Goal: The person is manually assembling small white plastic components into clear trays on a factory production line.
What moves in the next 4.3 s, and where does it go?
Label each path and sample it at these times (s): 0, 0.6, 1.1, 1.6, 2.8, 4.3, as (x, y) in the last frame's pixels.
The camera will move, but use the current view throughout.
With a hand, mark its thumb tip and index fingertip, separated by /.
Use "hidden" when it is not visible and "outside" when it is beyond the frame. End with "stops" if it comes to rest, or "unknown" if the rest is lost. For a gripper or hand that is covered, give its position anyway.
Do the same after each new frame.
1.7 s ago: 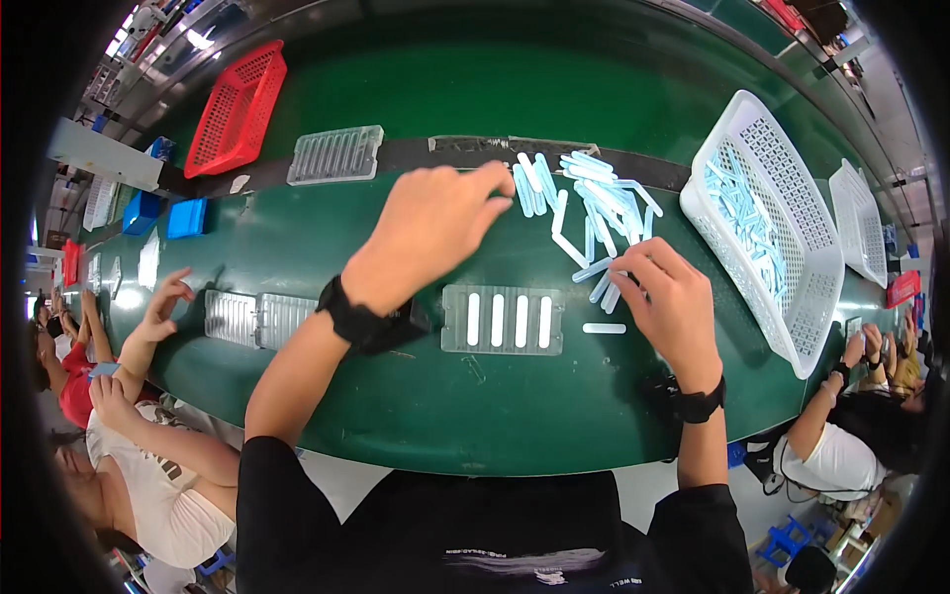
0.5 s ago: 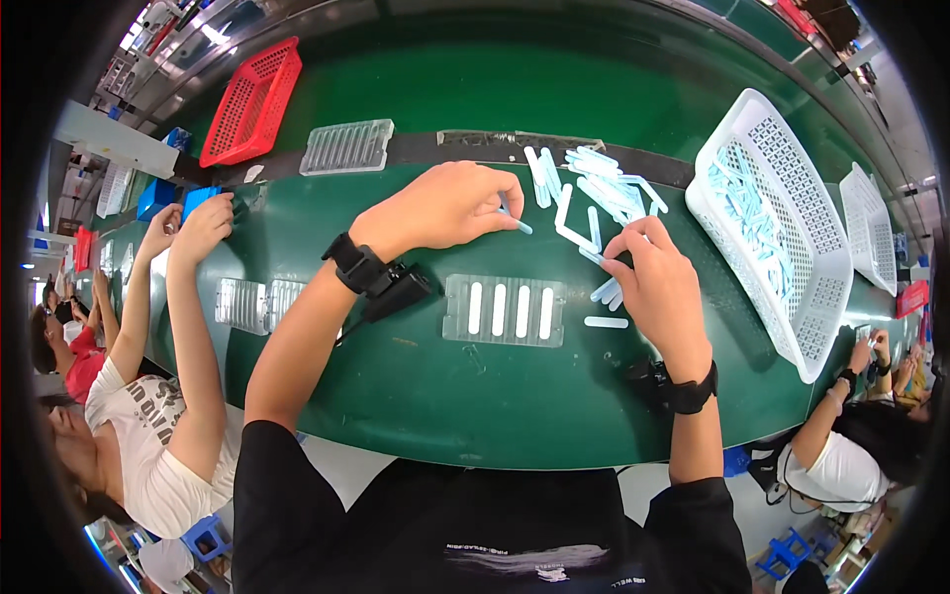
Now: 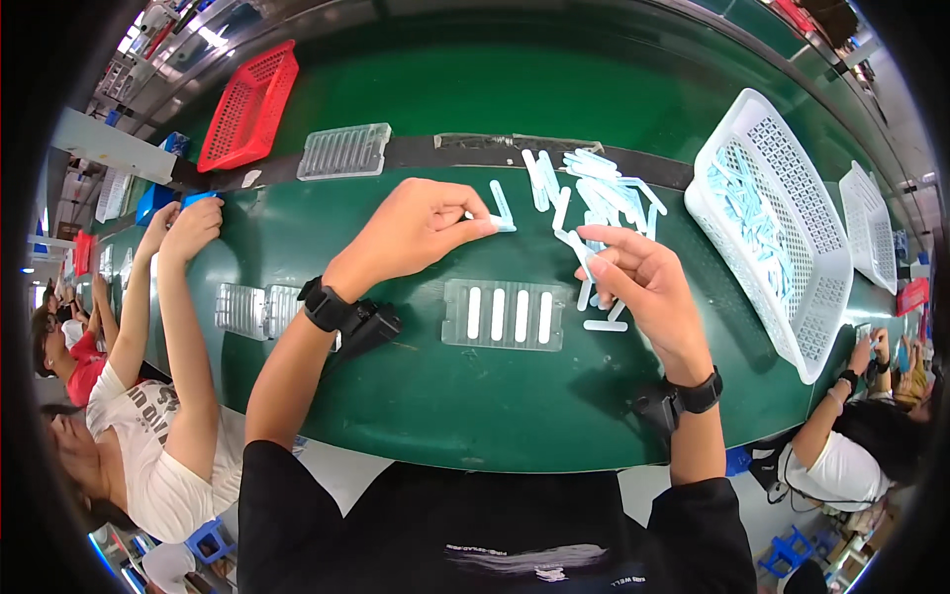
white and blue plastic stick: (490, 220) (483, 286) (490, 305) stops
white and blue plastic stick: (583, 255) (546, 284) (536, 313) (534, 303) hidden hidden
white and blue plastic stick: hidden (481, 233) (481, 233) (481, 233) (496, 288) (468, 285)
white and blue plastic stick: hidden (486, 218) (486, 218) (486, 218) (537, 285) (519, 286)
left hand: (481, 230)/(468, 229) (474, 301)/(476, 279) (478, 358)/(487, 322) (481, 229)/(478, 210) (460, 291)/(485, 288) (467, 307)/(453, 295)
right hand: (592, 262)/(581, 259) (572, 287)/(569, 284) (562, 346)/(550, 322) (552, 344)/(549, 309) (549, 313)/(541, 283) (537, 335)/(531, 305)

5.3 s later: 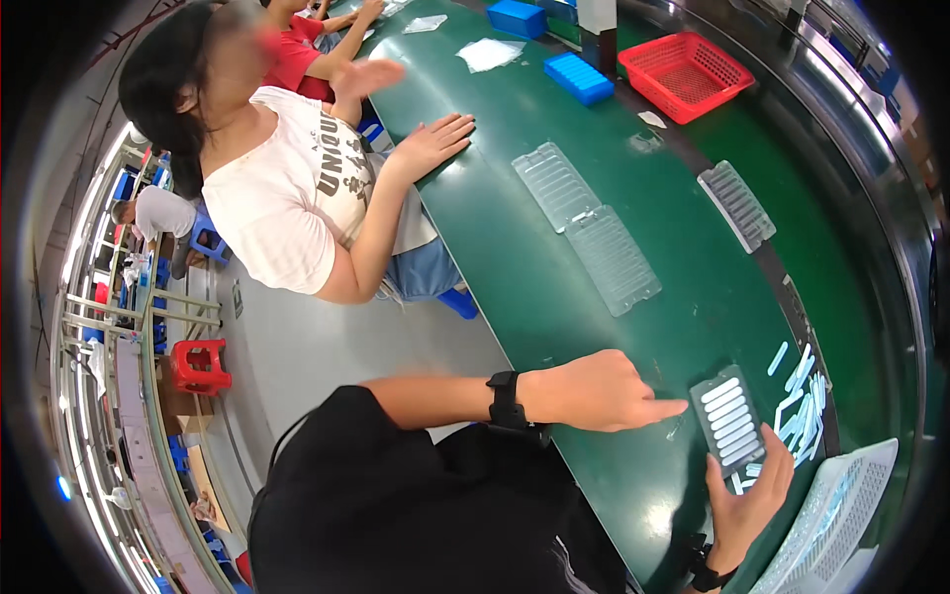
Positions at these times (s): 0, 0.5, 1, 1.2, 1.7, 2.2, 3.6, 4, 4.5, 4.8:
clear slotted plastic tray: (727, 420) (735, 319) (693, 235) (630, 164) (608, 136) (608, 136) hidden hidden hidden hidden
clear slotted plastic tray: (555, 186) (555, 186) (555, 186) (555, 186) (588, 251) (682, 394) (724, 414) stops
clear slotted plastic tray: (613, 260) (613, 260) (613, 260) (613, 260) (650, 332) (727, 454) (746, 475) stops
white and blue plastic stick: (778, 358) (778, 358) (778, 358) (778, 358) (778, 358) (778, 358) (742, 354) (738, 357) (749, 383) (747, 363)
white and blue plastic stick: hidden hidden hidden hidden hidden hidden (791, 433) (794, 449) (781, 453) (772, 448)
left hand: (640, 412)/(679, 402) (628, 394)/(652, 381) (640, 392)/(649, 383) (603, 271)/(586, 232) (628, 350)/(583, 265) (662, 454)/(675, 405) (731, 348)/(735, 340) (723, 343)/(729, 338) (735, 372)/(729, 363) (736, 352)/(735, 348)
right hand: (718, 466)/(767, 431) (731, 371)/(779, 320) (685, 278)/(729, 236) (625, 202)/(665, 167) (736, 288)/(770, 249) (697, 481)/(741, 452) (791, 436)/(789, 421) (798, 450)/(795, 421) (776, 451)/(765, 448) (759, 458)/(775, 452)

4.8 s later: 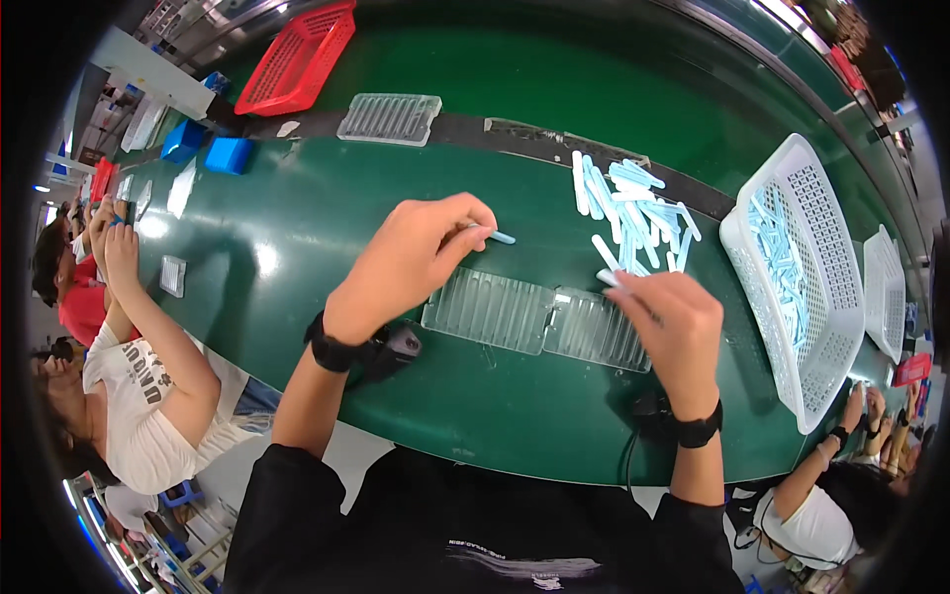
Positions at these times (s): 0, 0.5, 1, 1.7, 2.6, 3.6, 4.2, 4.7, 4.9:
white and blue plastic stick: (496, 235) (531, 302) (529, 315) stops
white and blue plastic stick: (610, 279) (573, 300) (569, 323) stops
white and blue plastic stick: hidden hidden hidden (505, 213) (494, 215) (505, 296) (520, 294) (515, 310) (516, 311)
white and blue plastic stick: hidden hidden hidden (628, 276) (625, 280) (618, 288) (585, 315) (580, 325) (580, 325)
left hand: (480, 235)/(478, 232) (507, 357)/(526, 323) (552, 225)/(562, 207) (508, 212)/(511, 217) (480, 217)/(481, 211) (506, 288)/(514, 269) (518, 333)/(520, 304) (483, 351)/(512, 318) (508, 324)/(532, 290)
right hand: (617, 294)/(625, 275) (562, 361)/(572, 322) (597, 287)/(614, 298) (629, 272)/(639, 267) (645, 287)/(656, 290) (639, 304)/(647, 305) (581, 357)/(584, 319) (600, 371)/(584, 354) (618, 328)/(626, 328)

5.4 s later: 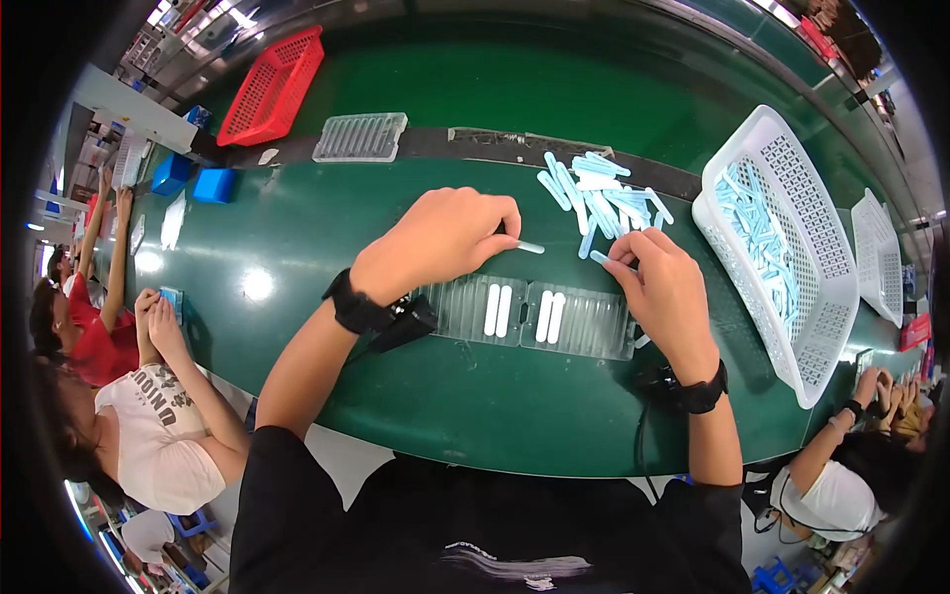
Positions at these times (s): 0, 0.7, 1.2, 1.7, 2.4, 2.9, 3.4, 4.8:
white and blue plastic stick: (527, 247) (538, 296) (529, 308) (525, 311) (480, 282) (479, 293) (474, 312) (474, 312)
white and blue plastic stick: (603, 260) (578, 304) (571, 299) (567, 304) (575, 293) (567, 305) (564, 319) (564, 319)
white and blue plastic stick: hidden (514, 237) (514, 237) (514, 237) (514, 237) (514, 237) (514, 237) (505, 313)
left hand: (509, 243)/(505, 233) (487, 289)/(519, 285) (484, 296)/(512, 294) (487, 294)/(514, 300) (459, 278)/(459, 279) (482, 299)/(481, 273) (480, 346)/(482, 319) (467, 306)/(483, 307)
right hand: (614, 267)/(620, 258) (580, 313)/(561, 300) (581, 298)/(557, 286) (573, 303)/(556, 299) (579, 298)/(564, 297) (567, 335)/(571, 307) (583, 357)/(583, 344) (620, 289)/(618, 278)

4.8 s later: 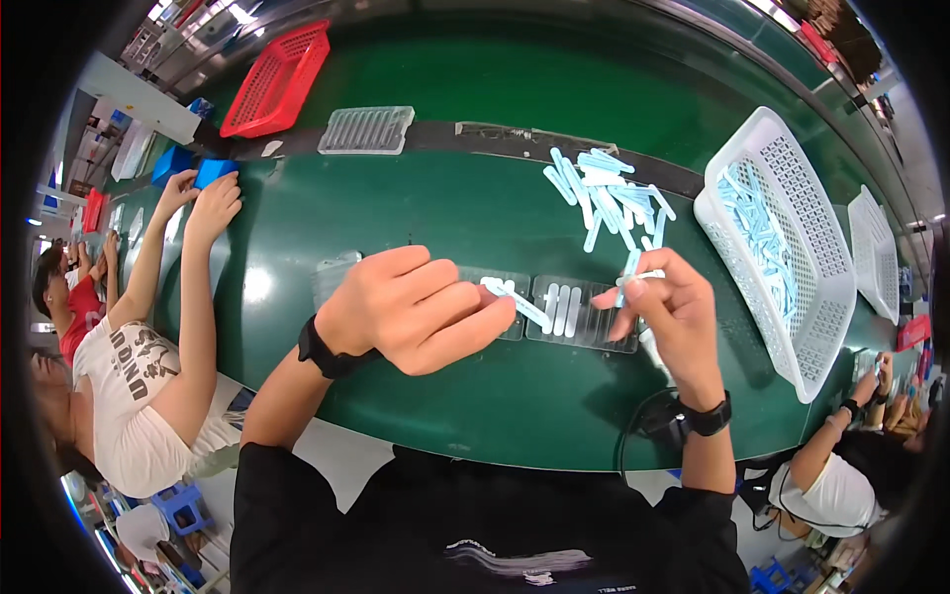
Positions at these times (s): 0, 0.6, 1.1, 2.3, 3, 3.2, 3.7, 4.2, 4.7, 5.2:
white and blue plastic stick: (517, 301) (466, 282) (466, 289) (469, 303) stops
white and blue plastic stick: (628, 278) (594, 299) (583, 304) (583, 314) stops
white and blue plastic stick: hidden hidden hidden hidden hidden hidden (541, 178) (513, 198) (484, 222) (472, 262)
white and blue plastic stick: hidden hidden hidden hidden hidden hidden (633, 227) (605, 259) (606, 302) (597, 321)
left hand: (476, 296)/(494, 295) (466, 298)/(442, 309) (454, 335)/(463, 287) (545, 195)/(541, 187) (519, 189)/(531, 176) (517, 205)/(513, 197) (518, 188)/(519, 188) (494, 213)/(496, 221) (463, 240)/(446, 248) (447, 309)/(424, 312)
right hand: (627, 282)/(625, 272) (591, 316)/(603, 308) (589, 354)/(590, 325) (630, 238)/(642, 238) (625, 248)/(633, 249) (634, 236)/(638, 241) (639, 229)/(631, 240) (626, 256)/(632, 252) (638, 313)/(637, 306) (614, 323)/(616, 311)

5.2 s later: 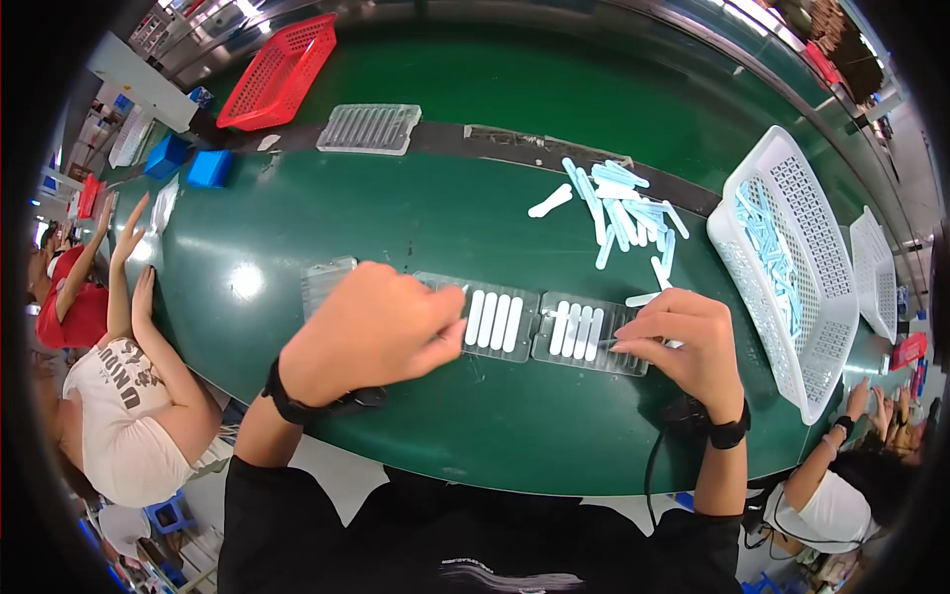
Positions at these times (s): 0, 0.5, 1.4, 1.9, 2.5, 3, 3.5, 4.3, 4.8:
white and blue plastic stick: (479, 275) (465, 311) (458, 318) stops
white and blue plastic stick: (551, 200) (551, 200) (551, 200) (547, 230) (568, 331) (572, 341) (564, 335) (536, 290) (439, 289)
white and blue plastic stick: hidden hidden hidden hidden (588, 323) (585, 344) (593, 333) (628, 287) (638, 325)
left hand: (449, 323)/(425, 326) (461, 358)/(464, 320) (536, 240)/(529, 215) (520, 240)/(511, 233) (515, 297)/(541, 305) (528, 309)/(550, 319) (514, 310)/(539, 312) (502, 300)/(497, 285) (442, 306)/(415, 321)
right hand: (625, 344)/(628, 332) (603, 331)/(623, 311) (622, 378)/(616, 352) (598, 315)/(613, 269) (594, 341)/(589, 321) (586, 352)/(577, 324) (590, 344)/(593, 331) (640, 293)/(642, 291) (637, 334)/(637, 319)

